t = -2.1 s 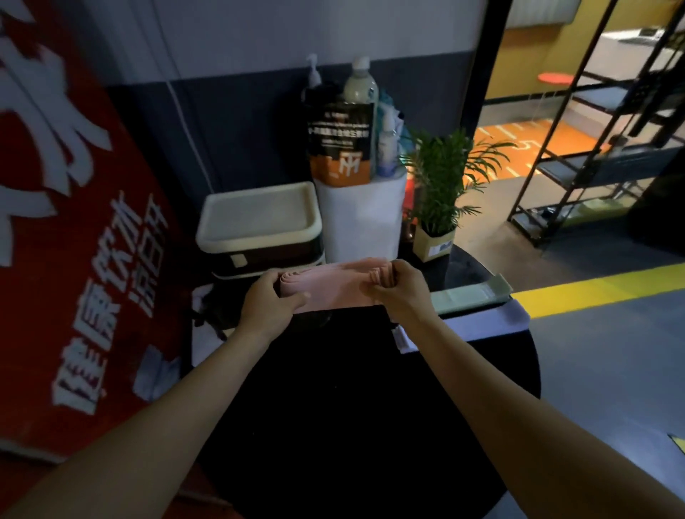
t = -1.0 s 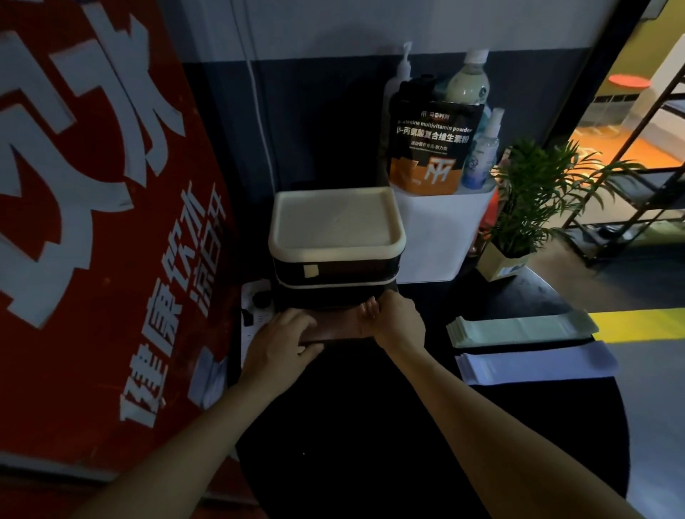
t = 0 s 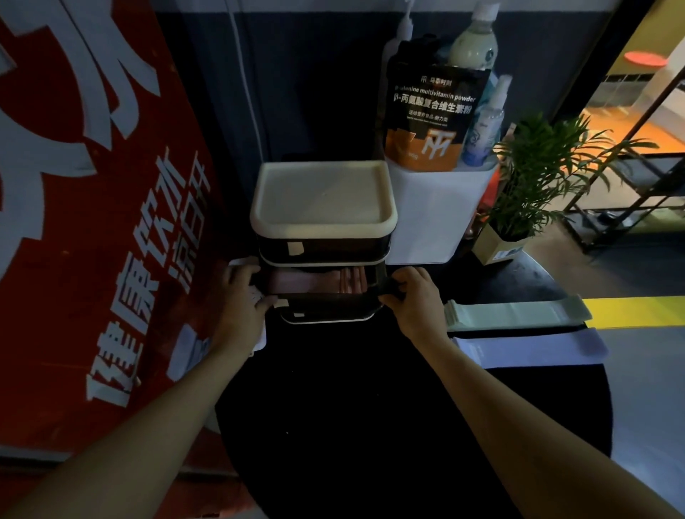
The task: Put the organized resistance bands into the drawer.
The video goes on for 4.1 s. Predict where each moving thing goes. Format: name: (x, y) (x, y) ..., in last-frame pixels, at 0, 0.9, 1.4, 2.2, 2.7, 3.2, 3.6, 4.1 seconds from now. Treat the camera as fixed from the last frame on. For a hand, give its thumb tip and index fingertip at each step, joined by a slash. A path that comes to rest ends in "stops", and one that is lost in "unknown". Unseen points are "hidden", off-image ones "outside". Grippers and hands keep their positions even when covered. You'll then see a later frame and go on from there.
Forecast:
dark translucent plastic drawer: (322, 291) (327, 275) stops
dark translucent plastic drawer: hidden (327, 295) (327, 297) (326, 324) (327, 328) (322, 326) stops
left hand: (271, 299)/(262, 271) (286, 281)/(269, 261) (289, 307)/(271, 288) (283, 343)/(269, 326) (278, 358)/(262, 335) (350, 381)/(343, 362) (439, 371)/(429, 358) (466, 354)/(454, 359)
right hand: (382, 295)/(393, 277) (371, 278)/(383, 264) (364, 301)/(376, 289) (368, 342)/(382, 326) (373, 352)/(385, 331) (434, 369)/(444, 356) (495, 360)/(498, 346) (515, 359)/(511, 348)

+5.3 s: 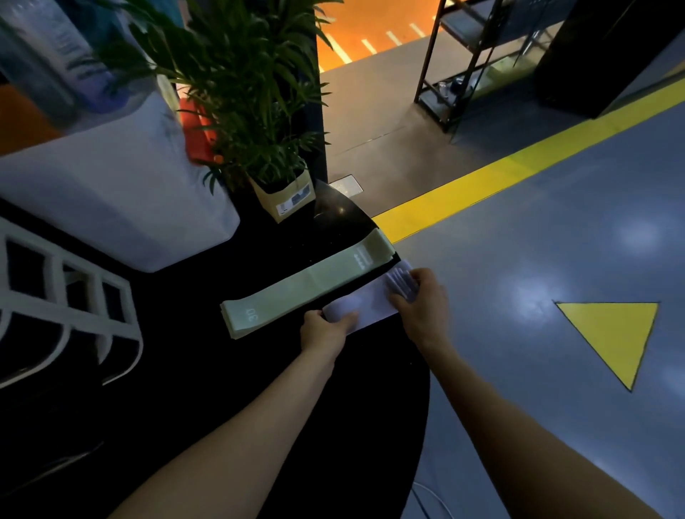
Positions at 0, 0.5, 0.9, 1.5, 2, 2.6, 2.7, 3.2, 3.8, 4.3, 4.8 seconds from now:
purple resistance bands: (369, 302) (356, 315) (305, 346) (293, 356) (114, 400) (8, 431) (16, 428) (16, 428) (31, 415) (0, 396) (0, 396)
dark translucent plastic drawer: (48, 423) (48, 423) (48, 423) (48, 423) (48, 423) (48, 423) (48, 423) (48, 423) (18, 435) outside (16, 399)
left hand: (353, 312)/(325, 317) (337, 329)/(315, 330) (281, 361)/(256, 356) (263, 380)/(248, 363) (21, 455)/(24, 431) outside outside outside outside outside outside
right hand: (391, 291)/(405, 277) (377, 311)/(397, 292) (324, 343)/(343, 332) (313, 359)/(333, 339) (116, 430)/(129, 436) outside outside/(5, 455) outside/(40, 424) (59, 455)/(78, 400) (51, 415)/(69, 368) (58, 383)/(82, 327)

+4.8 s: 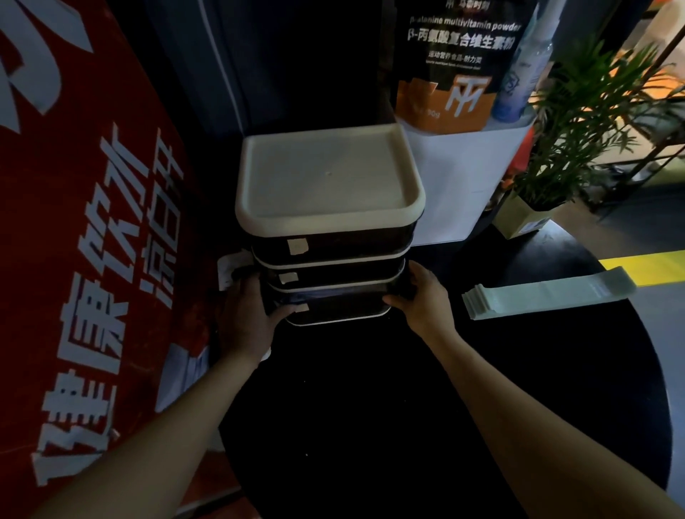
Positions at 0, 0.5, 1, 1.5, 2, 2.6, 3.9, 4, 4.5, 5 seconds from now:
green resistance bands: (549, 294) (549, 294) (549, 294) (549, 294) (549, 294) (549, 294) (538, 303) (520, 308) (495, 319) (526, 307)
dark translucent plastic drawer: (339, 316) (339, 316) (338, 313) (338, 337) (337, 347) (331, 346) stops
left hand: (300, 306)/(268, 278) (291, 296)/(269, 275) (300, 320)/(276, 299) (300, 358)/(278, 332) (293, 381)/(278, 356) (422, 339)/(411, 319) (471, 305)/(471, 306) (455, 308)/(445, 308) (463, 298)/(447, 296) (500, 293)/(512, 292)
right hand: (385, 298)/(401, 266) (385, 288)/(395, 268) (375, 312)/(382, 290) (384, 349)/(397, 327) (390, 367)/(398, 345) (493, 342)/(499, 323) (544, 315)/(534, 304) (528, 322)/(516, 309) (485, 302)/(477, 299) (516, 290)/(522, 298)

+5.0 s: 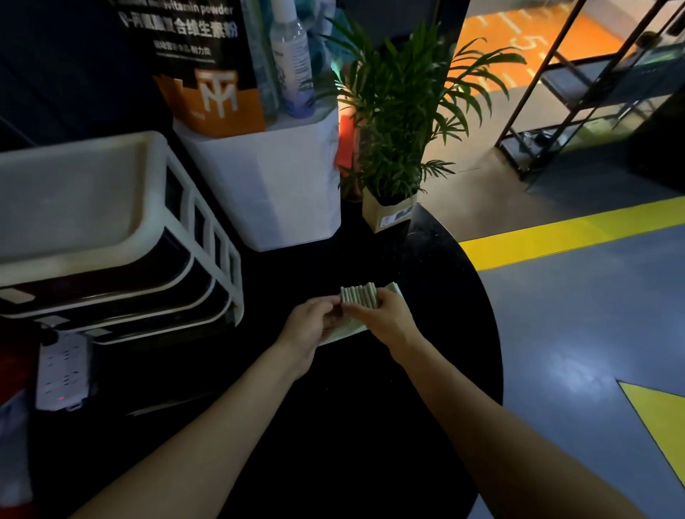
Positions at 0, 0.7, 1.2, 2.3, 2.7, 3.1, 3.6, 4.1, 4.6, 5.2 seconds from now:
green resistance bands: (353, 316) (360, 312) (364, 312) (363, 325) (301, 347) (180, 375) (165, 361) (163, 367) (156, 369) (160, 360)
left hand: (328, 303)/(345, 300) (334, 319)/(306, 314) (344, 325)/(333, 324) (340, 343)/(326, 318) (272, 366)/(261, 336) (149, 399)/(144, 367) (138, 367)/(129, 350) (138, 392)/(131, 348) (159, 406)/(176, 358) (156, 388)/(181, 349)
right hand: (340, 300)/(353, 305) (383, 304)/(398, 296) (390, 308)/(396, 307) (387, 328)/(394, 314) (327, 353)/(336, 337) (207, 383)/(221, 370) (179, 360)/(198, 359) (182, 365)/(206, 355) (196, 374)/(202, 354) (212, 393)/(202, 364)

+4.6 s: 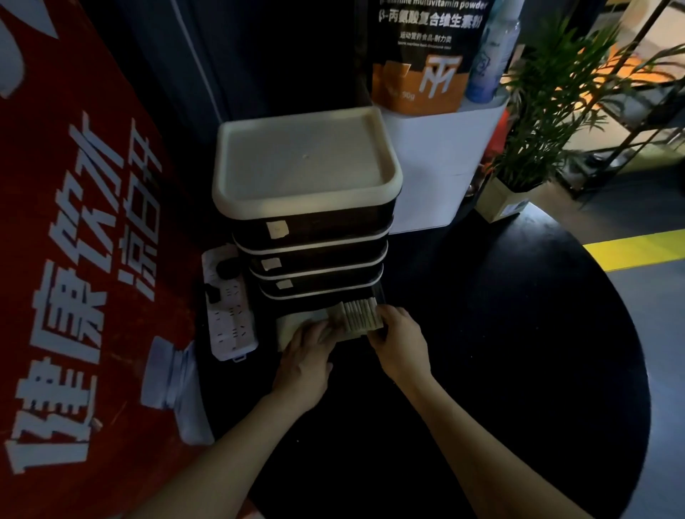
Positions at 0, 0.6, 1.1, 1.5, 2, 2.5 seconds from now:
green resistance bands: (329, 323) (326, 317) (330, 303) (325, 305) (324, 299) hidden
dark translucent plastic drawer: (326, 331) (327, 328) (329, 315) (327, 316) (326, 307) (327, 302)
left hand: (331, 357)/(346, 315) (329, 341)/(350, 307) (335, 319)/(346, 292) (295, 332)/(290, 301) (292, 314)/(254, 286) (286, 308)/(258, 285)
right hand: (370, 328)/(370, 312) (371, 352)/(363, 324) (363, 326)/(353, 307) (369, 321)/(365, 301) (374, 306)/(386, 276) (368, 297)/(375, 277)

